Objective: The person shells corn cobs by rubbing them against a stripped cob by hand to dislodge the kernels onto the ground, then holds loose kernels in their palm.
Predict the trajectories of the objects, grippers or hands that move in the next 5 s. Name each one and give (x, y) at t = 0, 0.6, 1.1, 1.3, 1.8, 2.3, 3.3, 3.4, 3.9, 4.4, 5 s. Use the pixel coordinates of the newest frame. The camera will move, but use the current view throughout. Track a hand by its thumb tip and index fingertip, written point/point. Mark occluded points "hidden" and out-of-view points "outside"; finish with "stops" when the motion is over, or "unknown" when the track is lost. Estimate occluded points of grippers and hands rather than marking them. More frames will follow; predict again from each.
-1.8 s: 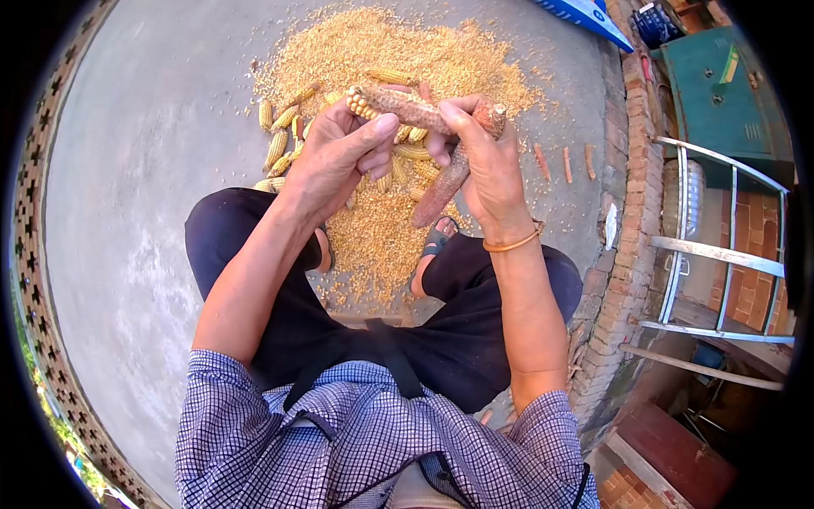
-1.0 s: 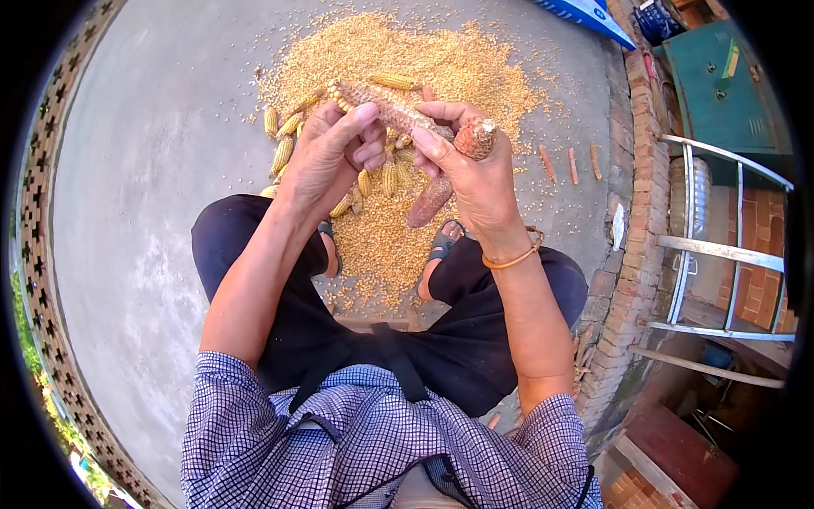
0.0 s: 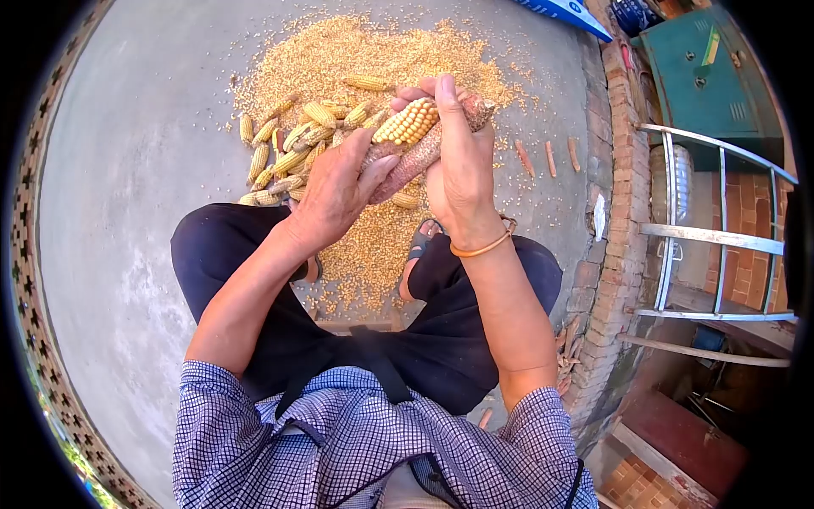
bare reddish corn cob: (430, 149) (429, 156) (430, 161) (445, 141) (419, 157) (452, 137) (415, 149) (410, 154) (411, 142) (419, 131) (415, 140)
slender partly shelled corn cob: (397, 131) (404, 141) (401, 150) (405, 145) (395, 142) (405, 142) (386, 135) (384, 137) (383, 140) (386, 139) (391, 138)
left hand: (394, 159)/(373, 150) (400, 159)/(383, 168) (404, 164)/(397, 167) (399, 159)/(419, 189) (393, 164)/(373, 166) (398, 154)/(419, 179) (382, 159)/(372, 145) (376, 162)/(370, 143) (386, 157)/(381, 142) (374, 180)/(369, 152) (391, 165)/(390, 154)
right hand: (447, 83)/(423, 85) (451, 77)/(434, 96) (436, 80)/(420, 104) (434, 76)/(420, 103) (422, 82)/(404, 96) (432, 82)/(426, 104) (418, 80)/(402, 90) (408, 86)/(395, 90) (391, 87)/(386, 92) (389, 111)/(398, 109) (423, 81)/(402, 95)

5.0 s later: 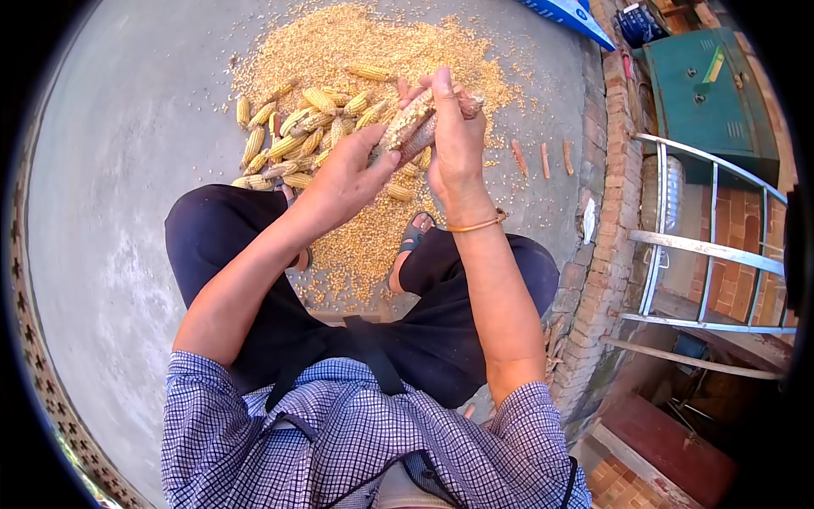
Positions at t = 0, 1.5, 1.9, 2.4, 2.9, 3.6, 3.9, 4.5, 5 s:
bare reddish corn cob: (430, 131) (455, 147) (463, 149) (453, 149) (440, 153) (444, 150) (443, 154) (450, 154) (453, 156)
slender partly shelled corn cob: (404, 127) (414, 107) (415, 113) (408, 107) (407, 110) (416, 131) (411, 117) (407, 132) (411, 127)
left hand: (403, 154)/(401, 143) (395, 154)/(399, 127) (394, 150)/(402, 122) (378, 148)/(385, 107) (374, 150)/(382, 108) (395, 162)/(402, 129) (401, 152)/(397, 148) (386, 132)/(417, 155) (415, 164)/(423, 157)
right hand: (444, 74)/(420, 85) (437, 105)/(434, 69) (461, 99)/(439, 80) (440, 101)/(430, 71) (423, 110)/(420, 75) (427, 109)/(431, 93) (428, 100)/(424, 94) (422, 112)/(425, 110) (424, 119)/(426, 109)

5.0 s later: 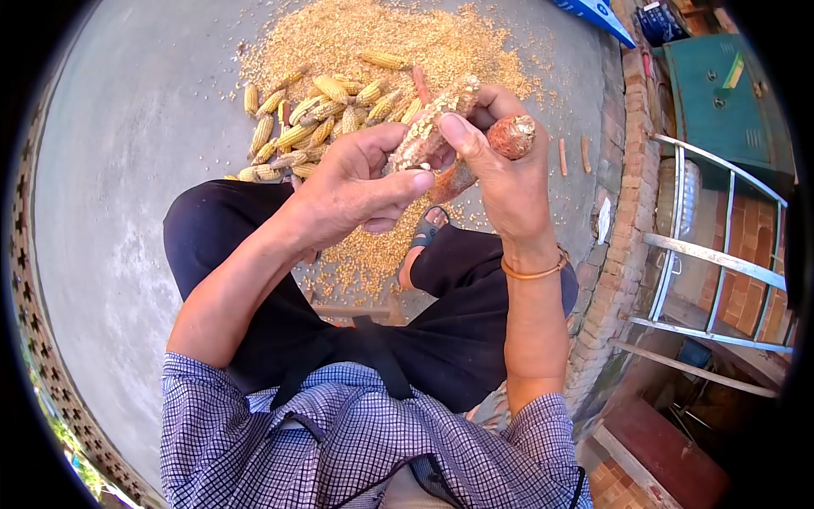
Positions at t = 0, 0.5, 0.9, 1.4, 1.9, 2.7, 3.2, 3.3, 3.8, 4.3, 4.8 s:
bare reddish corn cob: (477, 163) (481, 160) (489, 158) (502, 157) (502, 158) (510, 151) (513, 157) (513, 158) (626, 175) (529, 185) (476, 193)
slender partly shelled corn cob: (430, 127) (433, 119) (434, 118) (434, 117) (428, 120) (431, 116) (437, 117) (438, 117) (592, 135) hidden hidden
left hand: (434, 171)/(442, 161) (424, 159)/(435, 143) (421, 158)/(426, 134) (411, 161)/(411, 123) (408, 162)/(405, 123) (406, 154)/(404, 111) (410, 151)/(410, 114) (403, 141)/(412, 115) (375, 129)/(382, 87) (398, 129)/(400, 87) (394, 136)/(402, 96)
right hand: (445, 120)/(448, 106) (457, 114)/(449, 98) (468, 113)/(460, 88) (479, 117)/(474, 84) (494, 114)/(480, 83) (499, 99)/(494, 96) (511, 92)/(502, 102) (508, 92)/(503, 101) (612, 138)/(615, 142) (546, 366)/(555, 363) (468, 197)/(477, 184)

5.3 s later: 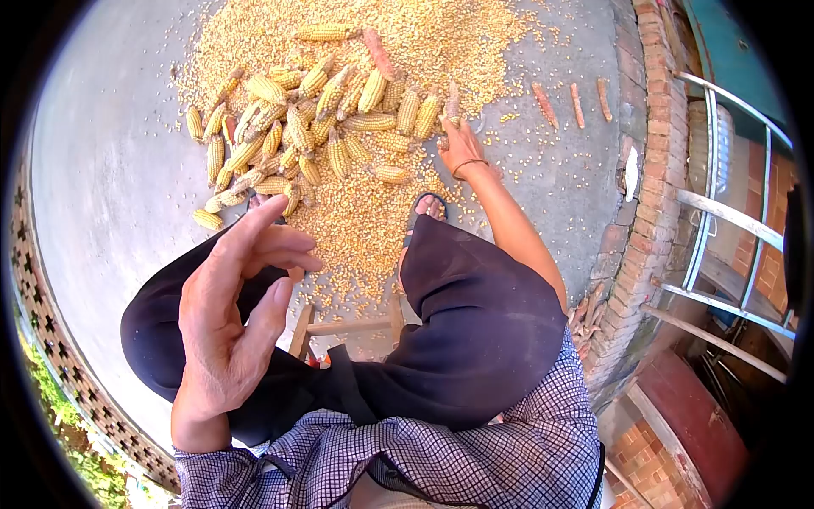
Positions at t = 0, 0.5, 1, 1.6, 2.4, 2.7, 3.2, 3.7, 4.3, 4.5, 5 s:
bare reddish corn cob: (444, 143) (481, 156) (470, 254) (276, 455) (301, 482) (301, 446) (316, 456) (322, 467) (350, 470) (350, 457) (368, 451)
tapered cob with yellow kernel patch: (452, 107) (456, 118) (300, 105) (65, 345) (72, 345) (88, 338) (95, 371) (111, 407) (126, 411) (133, 396) (168, 417)
left hand: (284, 284)/(281, 196) (309, 279)/(309, 198) (206, 252)/(225, 155) unknown
right hand: (441, 148)/(445, 119) (451, 151)/(451, 128) (419, 223)/(362, 190) (207, 367)/(114, 371) (191, 432)/(144, 339) (202, 418)/(184, 298) (227, 431)/(194, 327) (238, 472)/(187, 302) (264, 446)/(179, 318) (274, 439)/(194, 293) (310, 467)/(223, 228)

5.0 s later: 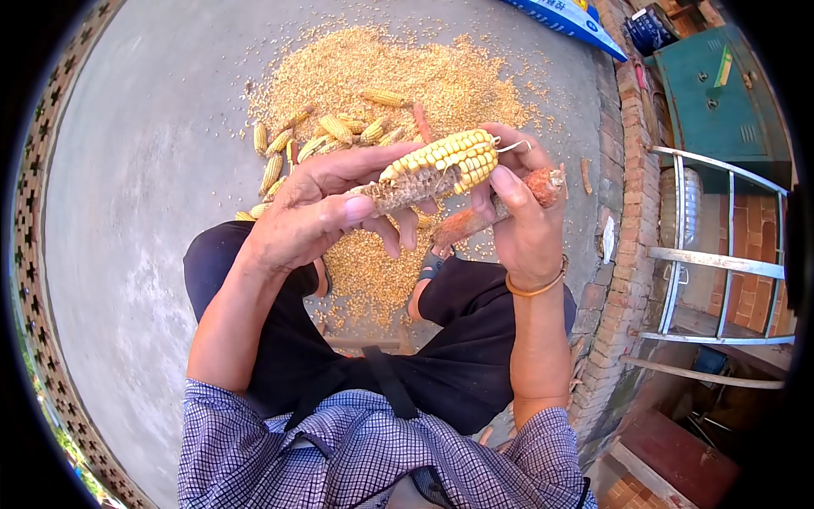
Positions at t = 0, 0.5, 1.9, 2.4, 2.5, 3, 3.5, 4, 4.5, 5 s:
bare reddish corn cob: (496, 209) (490, 204) (483, 210) (463, 229) (466, 218) (462, 224) (459, 224) (466, 223) (460, 221) (451, 227)
tapered cob with yellow kernel patch: (422, 173) (434, 172) (422, 197) (438, 198) (448, 180) (417, 205) (413, 214) (422, 215) (413, 210) (410, 205)
left hand: (370, 199)/(417, 146) (405, 214)/(426, 145) (413, 174)/(446, 197) (440, 209)/(440, 188) (438, 201)/(444, 201) (400, 169)/(442, 209) (411, 162)/(443, 175) (419, 176)/(449, 184) (405, 167)/(446, 184) (404, 159)/(437, 184)
right hand: (498, 173)/(483, 126) (499, 159)/(483, 120) (483, 154)/(464, 132) (448, 169)/(447, 168) (441, 171)/(446, 164) (452, 159)/(429, 150) (442, 174)/(428, 163) (457, 168)/(432, 159) (459, 170)/(425, 149) (421, 198)/(418, 149)

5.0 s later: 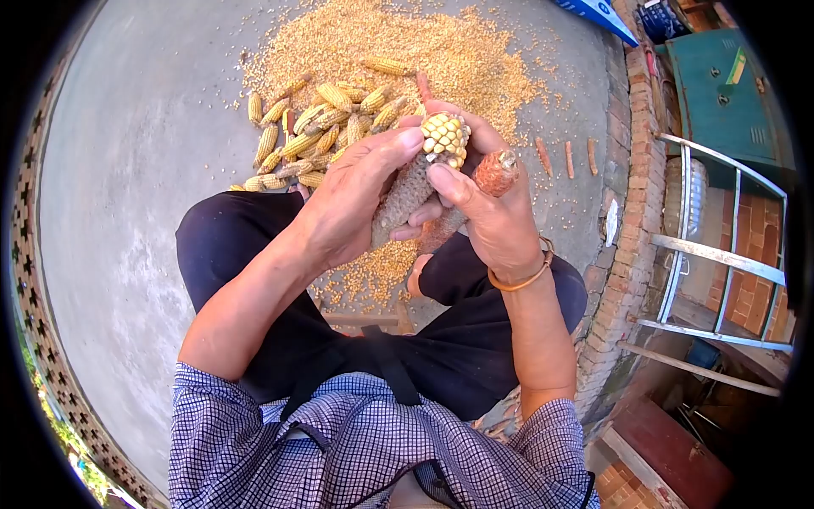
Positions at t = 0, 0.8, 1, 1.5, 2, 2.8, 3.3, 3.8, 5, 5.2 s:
bare reddish corn cob: (468, 201) (474, 201) (474, 200) (475, 200) (475, 198) (446, 232) (455, 245) (473, 229) (483, 219) (488, 215)
tapered cob with yellow kernel patch: (421, 173) (425, 179) (422, 179) (422, 184) (426, 172) (417, 145) (418, 164) (459, 139) (465, 128) (463, 128)
small handful of loose corn kernels: hidden hidden hidden hidden (393, 162) (383, 116) (361, 158) (365, 132) (346, 156) (343, 150)
left hand: (416, 119)/(452, 151) (411, 131)/(464, 136) (408, 124)/(459, 136) (418, 138)/(456, 144) (379, 110)/(446, 119) (400, 112)/(432, 87) (378, 90)/(433, 84) (299, 69)/(414, 73) (361, 116)/(388, 109) (353, 116)/(377, 110)
right hand: (435, 166)/(431, 111) (469, 141)/(443, 112) (468, 140)/(441, 120) (464, 141)/(446, 129) (488, 128)/(461, 117) (407, 189)/(402, 192) (433, 197)/(402, 203) (483, 179)/(422, 151) (479, 155)/(437, 136) (476, 154)/(445, 147)

